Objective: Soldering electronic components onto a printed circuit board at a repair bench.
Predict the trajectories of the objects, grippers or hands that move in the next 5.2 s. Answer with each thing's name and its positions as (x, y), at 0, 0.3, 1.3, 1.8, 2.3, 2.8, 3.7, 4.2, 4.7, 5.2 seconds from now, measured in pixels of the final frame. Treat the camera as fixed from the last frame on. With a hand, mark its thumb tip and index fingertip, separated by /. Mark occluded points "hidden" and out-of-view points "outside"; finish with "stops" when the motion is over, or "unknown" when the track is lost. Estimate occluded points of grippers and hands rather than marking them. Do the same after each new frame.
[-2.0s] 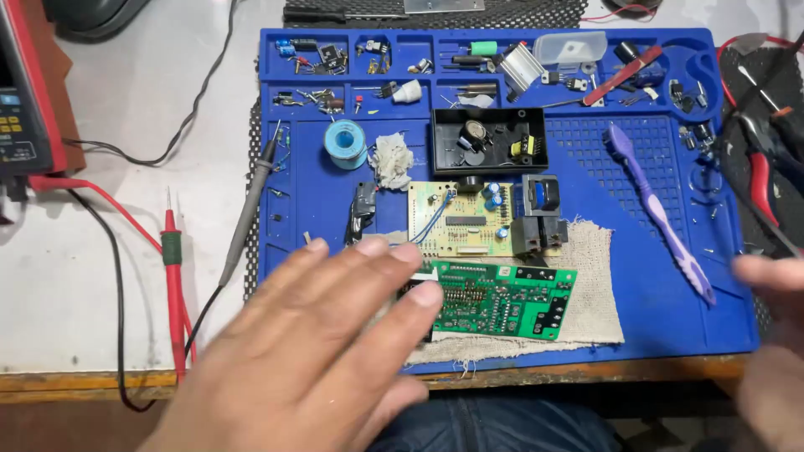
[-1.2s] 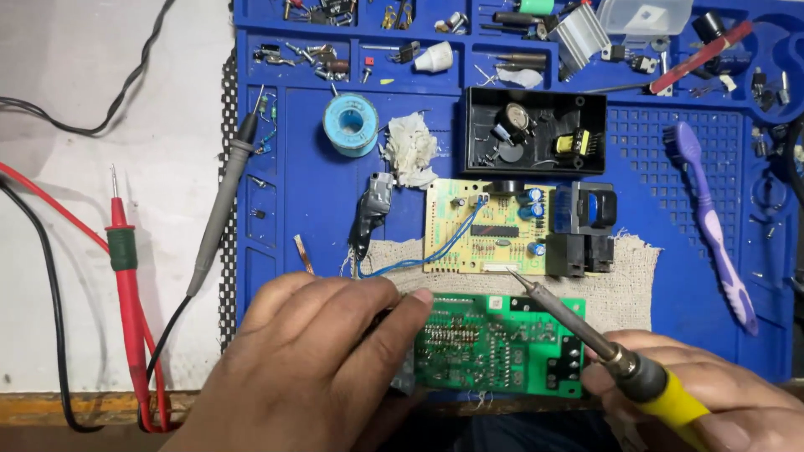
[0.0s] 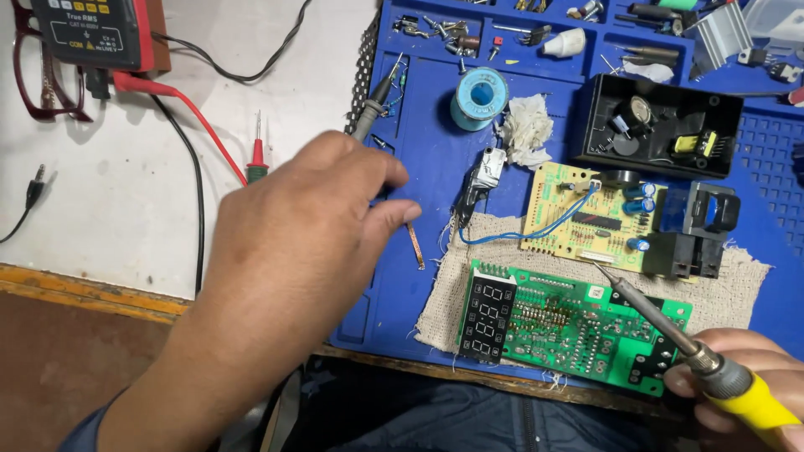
soldering iron with yellow grip: (729, 382) (715, 387) (742, 403) (726, 409) (704, 411) (670, 380) (673, 365) (665, 367) stops
green circuit board with digit display: (573, 329) (562, 334) (587, 338) (588, 338) (588, 336) (584, 334) (573, 333) (563, 324) stops
strip of copper desoldering braid: (413, 239) (415, 249) hidden hidden hidden hidden hidden (517, 282) stops
left hand: (407, 214)/(388, 197) (361, 237)/(369, 236) (489, 317)/(501, 310) (503, 303)/(511, 299) (499, 302)/(511, 306) (503, 301)/(513, 302) (516, 295)/(515, 288) (509, 364)/(500, 270) (501, 350)/(496, 266) (499, 345)/(496, 260)
right hand: (780, 419)/(711, 420) (767, 419)/(687, 408) outside outside outside outside/(749, 421) (780, 417)/(746, 380) (767, 422)/(731, 385) (768, 427)/(731, 385) (756, 430)/(729, 391)

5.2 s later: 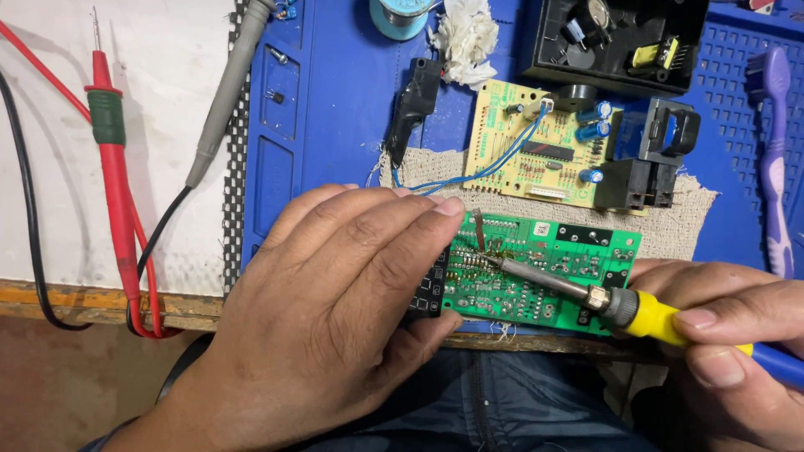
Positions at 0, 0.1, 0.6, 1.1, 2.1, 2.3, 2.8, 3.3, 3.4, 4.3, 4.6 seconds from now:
soldering iron with yellow grip: (626, 309) (625, 308) (629, 303) (633, 300) (632, 299) (635, 300) (636, 298) (641, 277) (644, 278) (631, 287) (636, 286)
left hand: (460, 309)/(453, 209) (458, 308)/(452, 209) (458, 309)/(456, 209) (496, 318)/(487, 214) (477, 250)/(483, 242) (477, 247)/(486, 238) (478, 254)/(487, 232) (484, 241)/(483, 218) (482, 247)/(486, 222) (480, 249)/(482, 229) (489, 251)/(487, 223)
right hand: (723, 364)/(698, 327) (720, 364)/(696, 327) (722, 350)/(695, 314) (727, 346)/(701, 309) (743, 347)/(710, 311) (739, 349)/(705, 312) (748, 341)/(709, 310) (754, 306)/(716, 278) (757, 310)/(720, 281) (739, 320)/(703, 292) (751, 330)/(711, 296)

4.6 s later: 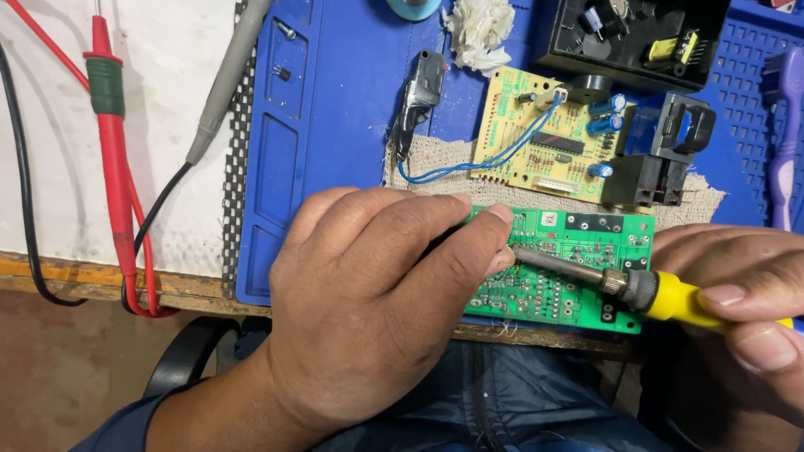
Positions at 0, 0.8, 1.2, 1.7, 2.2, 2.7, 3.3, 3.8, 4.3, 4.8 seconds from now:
soldering iron with yellow grip: (646, 291) (638, 293) (637, 284) (638, 281) (639, 281) (635, 278) stops
left hand: (500, 252)/(500, 224) (502, 254)/(492, 233) stops
right hand: (761, 341)/(722, 305) (751, 331)/(708, 301) (755, 310)/(710, 289) (743, 306)/(704, 281) (747, 299)/(709, 275) (744, 292)/(706, 271) (735, 292)/(700, 274) stops

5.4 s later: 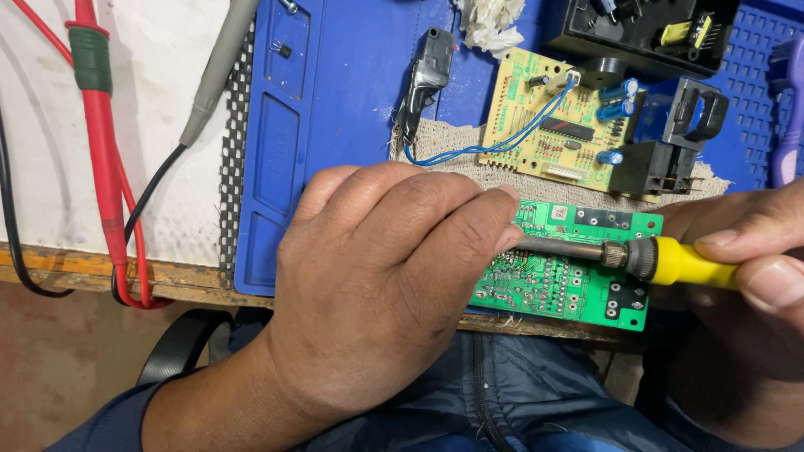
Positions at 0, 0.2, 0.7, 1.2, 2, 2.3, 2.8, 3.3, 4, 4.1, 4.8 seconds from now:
soldering iron with yellow grip: (646, 259) (646, 256) (649, 256) (652, 254) (651, 253) (651, 255) (666, 256) (666, 266) (652, 269) (648, 268) (644, 265)
left hand: (505, 231)/(506, 205) (503, 231)/(506, 207) (507, 231)/(509, 195) (506, 224)/(507, 169) (495, 221)/(503, 179) (471, 227)/(504, 192) (466, 226)/(493, 208) (490, 242)/(506, 243) (485, 237)/(499, 233) (485, 236)/(498, 231) (494, 232)/(511, 205)
right hand: (762, 273)/(722, 252) (766, 265)/(727, 246) (769, 261)/(722, 246) (767, 259)/(727, 239) (764, 257)/(723, 235) (768, 260)/(726, 239) (800, 265)/(746, 245) (794, 286)/(744, 258) (781, 303)/(734, 279) (780, 290)/(736, 268) (766, 280)/(721, 260)

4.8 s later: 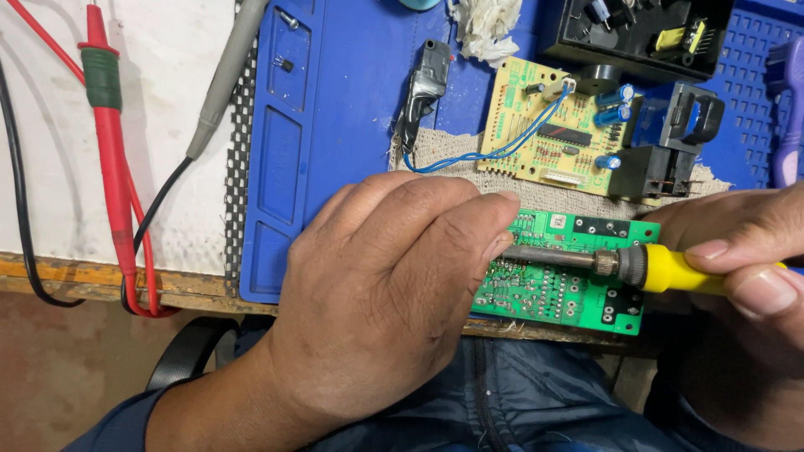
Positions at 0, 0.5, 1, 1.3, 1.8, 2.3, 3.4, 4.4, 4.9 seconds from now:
left hand: (490, 236)/(506, 210) (493, 237)/(504, 205) (494, 234)/(505, 202) (494, 234)/(506, 203) (494, 235)/(503, 202) (493, 234)/(503, 202) (494, 233)/(505, 202) (470, 228)/(489, 226) (480, 231)/(493, 223)
right hand: (754, 279)/(711, 260) (746, 253)/(700, 238) (741, 256)/(702, 241) (736, 257)/(692, 244) (739, 265)/(692, 245) (734, 254)/(689, 240) (734, 263)/(698, 247) (746, 272)/(706, 256) (738, 274)/(696, 257)

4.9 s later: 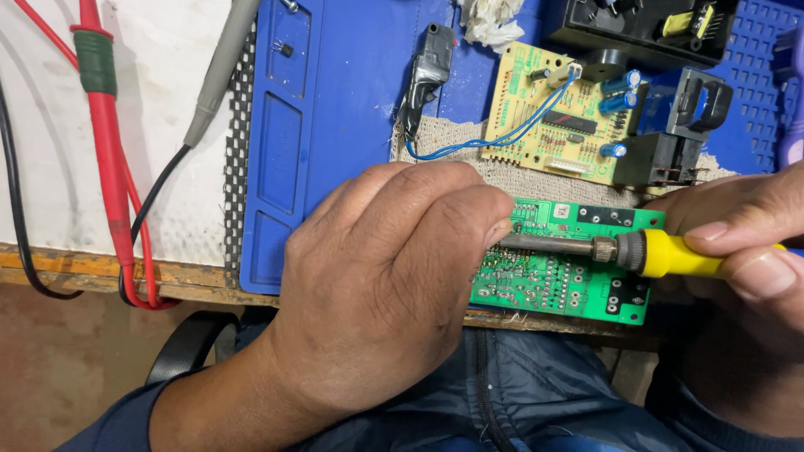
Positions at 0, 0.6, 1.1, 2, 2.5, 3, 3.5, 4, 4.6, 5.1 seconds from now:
left hand: (484, 222)/(497, 214) (482, 223)/(499, 213) (484, 220)/(503, 207) (483, 219)/(502, 204) (483, 217)/(501, 203) (482, 218)/(501, 205) (483, 219)/(500, 203) (476, 222)/(502, 203) (475, 221)/(490, 218) (478, 215)/(507, 186)
right hand: (749, 266)/(705, 249) (748, 265)/(700, 247) (744, 258)/(698, 238) (745, 258)/(701, 238) (744, 255)/(701, 237) (747, 251)/(703, 235) (752, 255)/(700, 236) (761, 256)/(707, 240) (751, 252)/(699, 233) (736, 253)/(697, 231)

